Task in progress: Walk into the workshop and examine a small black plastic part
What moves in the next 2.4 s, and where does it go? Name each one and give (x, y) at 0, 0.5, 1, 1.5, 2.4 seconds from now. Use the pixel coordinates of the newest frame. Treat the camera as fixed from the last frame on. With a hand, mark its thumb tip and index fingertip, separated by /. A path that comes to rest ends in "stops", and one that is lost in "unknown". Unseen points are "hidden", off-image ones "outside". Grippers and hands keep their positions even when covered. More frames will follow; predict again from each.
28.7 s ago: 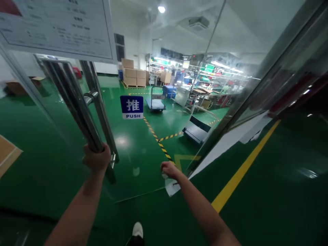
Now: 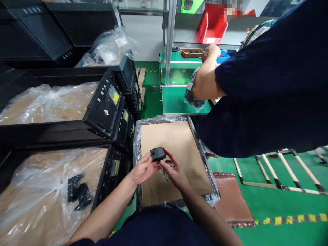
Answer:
crumpled white tissue: (166, 171) (165, 172) (163, 174) (161, 180) (165, 178)
small black plastic part: (158, 154) (157, 155) (155, 157) (156, 160) (162, 160)
right hand: (160, 163)/(162, 149) (161, 162)/(163, 150) (160, 165)/(162, 154) (157, 168)/(159, 155) (160, 169)/(165, 155)

